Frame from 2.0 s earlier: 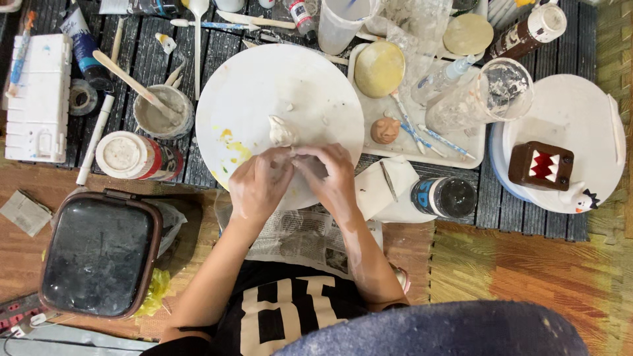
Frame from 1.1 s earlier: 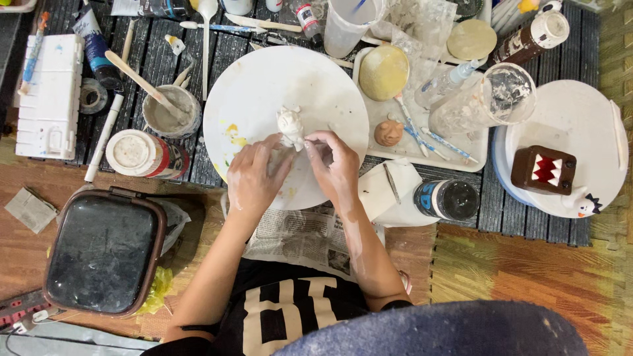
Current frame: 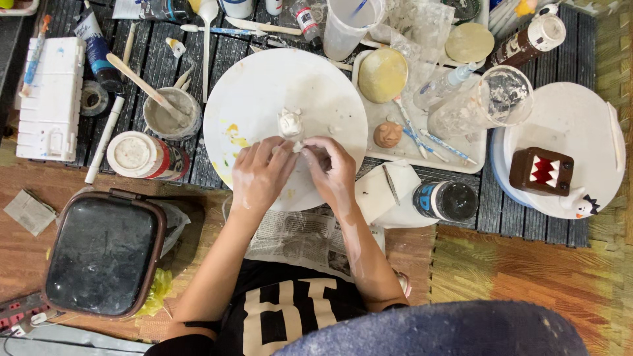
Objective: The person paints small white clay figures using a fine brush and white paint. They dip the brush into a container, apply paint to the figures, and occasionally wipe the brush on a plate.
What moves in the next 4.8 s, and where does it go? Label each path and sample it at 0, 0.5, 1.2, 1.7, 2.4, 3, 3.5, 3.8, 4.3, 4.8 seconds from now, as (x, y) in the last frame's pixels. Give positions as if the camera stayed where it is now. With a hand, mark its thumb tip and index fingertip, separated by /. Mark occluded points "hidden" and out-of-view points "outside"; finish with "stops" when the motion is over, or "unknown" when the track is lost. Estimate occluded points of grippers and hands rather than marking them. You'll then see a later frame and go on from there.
tiny orange clay piece: hidden (313, 151) hidden hidden hidden hidden hidden (147, 156) (150, 159) (134, 156)
wooden stirring stick: (145, 87) (145, 87) (145, 87) (145, 87) (123, 67) (156, 83) (154, 88) (154, 92) (157, 93) (173, 90)
red canister with white lid: (144, 156) (144, 156) (144, 156) (144, 156) (144, 156) (146, 156) (145, 156) (142, 156) (143, 157) (130, 152)
left hand: (293, 154)/(287, 145) (292, 152)/(285, 143) (276, 172)/(269, 162) (258, 206)/(253, 190) (169, 192)/(166, 184) (153, 158)/(141, 155) (153, 160)/(142, 155) (152, 160)/(142, 153) (154, 161)/(143, 154) (136, 162)/(125, 150)
right hand: (304, 150)/(308, 141) (321, 144)/(323, 135) (319, 158)/(316, 149) (270, 195)/(266, 186) (120, 74)/(129, 65) (158, 85)/(163, 76) (159, 84)/(161, 77) (158, 91)/(159, 84) (166, 94)/(163, 84) (181, 89)/(181, 88)

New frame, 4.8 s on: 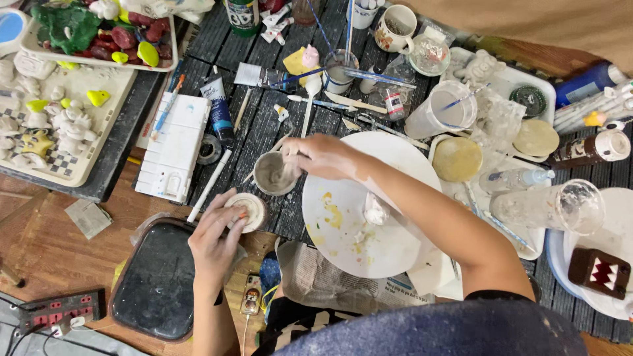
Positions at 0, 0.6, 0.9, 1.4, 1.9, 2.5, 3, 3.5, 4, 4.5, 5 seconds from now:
tiny orange clay piece: (244, 215) (237, 198) (245, 208) (226, 200) (234, 198) (323, 231) (315, 214) (312, 210) (314, 213) (303, 234) (295, 237)
blue-handled fine paintbrush: (452, 104) (452, 104) (452, 104) (452, 104) (452, 104) (456, 99) (518, 87) (469, 103) (455, 113) (459, 98) (275, 160)
wooden stirring stick: (286, 164) (279, 165) (279, 165) (281, 163) (303, 165) (293, 161) stops
red canister with white lid: (246, 213) (244, 209) (248, 215) (239, 210) (230, 201) (222, 198) stops
left hand: (244, 219)/(240, 209) (237, 200)/(236, 192) (247, 209)/(244, 202) (227, 201)/(224, 193) (236, 194)/(223, 191) (324, 231)/(317, 228) (319, 216)/(312, 212) (314, 212)/(308, 209) (315, 216)/(309, 213) (309, 233)/(300, 231) (298, 238)/(288, 235)
right hand: (287, 162)/(285, 159) (282, 161)/(280, 157) (281, 161)/(279, 158) (285, 162)/(282, 159) (307, 161)/(304, 149) (471, 91)/(478, 91) (567, 72)/(567, 72) (473, 118)/(501, 93) (463, 115)/(469, 107) (494, 94)/(500, 95) (278, 159)/(272, 151)

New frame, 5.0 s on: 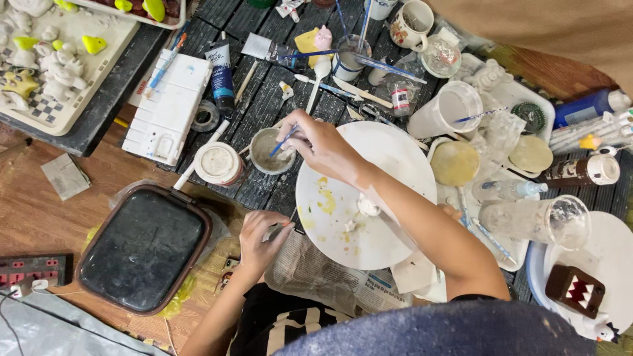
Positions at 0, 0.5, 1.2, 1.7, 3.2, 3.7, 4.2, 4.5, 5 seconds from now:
tiny orange clay piece: (290, 223) (291, 222) (284, 223) (290, 200) (353, 229) (354, 231) (354, 236) (355, 242) (341, 229)
blue-handled fine paintbrush: (284, 141) (283, 133) (298, 136) (382, 190) (405, 261) (399, 271) (407, 275) (450, 219) (405, 152)
left hand: (292, 225)/(283, 221) (296, 226)/(287, 221) (285, 227)/(279, 219) (286, 209)/(288, 200) (350, 232)/(351, 227) (350, 235)/(352, 230) (352, 240)/(354, 236) (354, 245)/(355, 242) (338, 234)/(339, 229)
right hand: (288, 140)/(283, 131) (283, 130)/(282, 129) (314, 120)/(308, 121) (414, 198)/(406, 193) (435, 288)/(429, 277) (424, 295)/(418, 286) (424, 301)/(422, 292) (429, 255)/(431, 243) (390, 181)/(393, 171)

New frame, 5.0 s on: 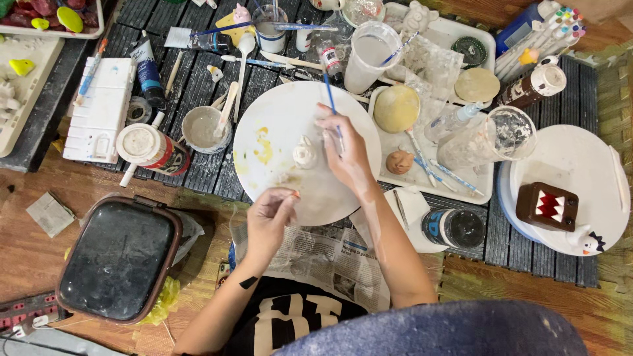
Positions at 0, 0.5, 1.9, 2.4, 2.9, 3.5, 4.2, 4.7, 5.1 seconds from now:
small white clay figure: (304, 152) (304, 152) (304, 152) (304, 152) (304, 152) (304, 152) (291, 150) (290, 145) (283, 147)
tiny orange clay piece: (295, 195) (270, 182) (293, 182) (300, 154) (307, 124) (286, 129) (261, 134) (260, 130) (277, 111)
blue-handled fine paintbrush: (331, 101) (256, 133) (261, 108) (363, 135) (366, 150) (361, 152) (303, 107) (318, 106) (351, 138)
left hand: (292, 200)/(293, 195) (268, 190)/(270, 186) (292, 187)/(289, 183) (328, 181)/(328, 171) (306, 126)/(299, 122) (300, 103)/(293, 96) (260, 138)/(259, 134) (261, 132)/(261, 130) (276, 113)/(279, 113)
right hand: (327, 134)/(326, 124) (272, 131)/(261, 131) (295, 115)/(284, 108) (399, 152)/(390, 143) (390, 183)/(378, 171) (368, 183)/(357, 173) (284, 163)/(300, 134) (279, 151)/(307, 130) (342, 165)/(345, 156)

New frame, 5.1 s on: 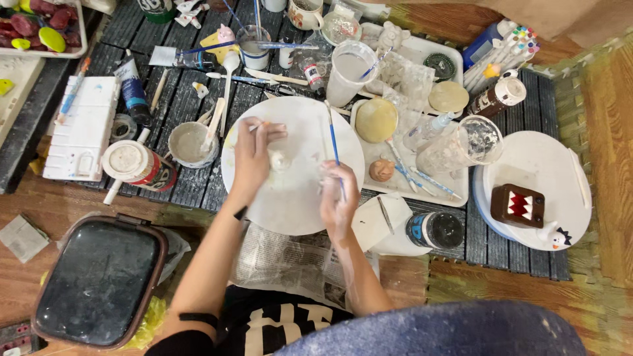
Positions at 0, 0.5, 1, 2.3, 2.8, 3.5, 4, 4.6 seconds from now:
tiny orange clay piece: (263, 123) (255, 138) (245, 155) (248, 153) (253, 174) (265, 163) stops
blue-handled fine paintbrush: (334, 146) (350, 184) (326, 182) (330, 171) (356, 122) (298, 103) (324, 175) (320, 177)
left hand: (262, 124)/(264, 124) (224, 140)/(227, 139) (245, 158)/(243, 156) (247, 159)/(245, 155) (255, 175)/(250, 174) (263, 168)/(257, 166) (262, 170)/(266, 168) (264, 170)/(273, 170)
right hand: (327, 173)/(329, 164) (366, 194)/(364, 189) (353, 181)/(343, 181) (356, 167)/(344, 168) (366, 145)/(355, 139) (308, 122)/(296, 114) (350, 181)/(341, 177) (344, 182)/(336, 177)

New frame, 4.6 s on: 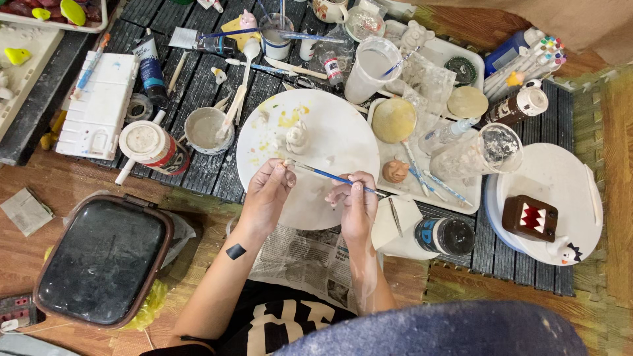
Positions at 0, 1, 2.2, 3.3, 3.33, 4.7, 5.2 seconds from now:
small white clay figure: (297, 138) (297, 138) (311, 133) (308, 125) (308, 125) (313, 137) (314, 137)
tiny orange clay piece: (284, 162) (289, 157) (280, 140) (279, 141) (280, 140) (297, 141) (301, 141)
blue-handled fine paintbrush: (334, 177) (344, 126) (329, 108) (355, 107) (353, 105) (344, 109) (343, 110)
left hand: (279, 166)/(288, 167) (285, 163)/(281, 159) (278, 141)/(275, 139) (276, 144)/(272, 141) (276, 144)/(272, 141) (294, 146)/(291, 141) (297, 147)/(294, 142)
right hand: (358, 184)/(350, 179) (358, 140)/(345, 135) (308, 145)/(329, 132) (330, 143)/(346, 136) (327, 140)/(342, 133) (314, 147)/(332, 141) (313, 147)/(333, 142)

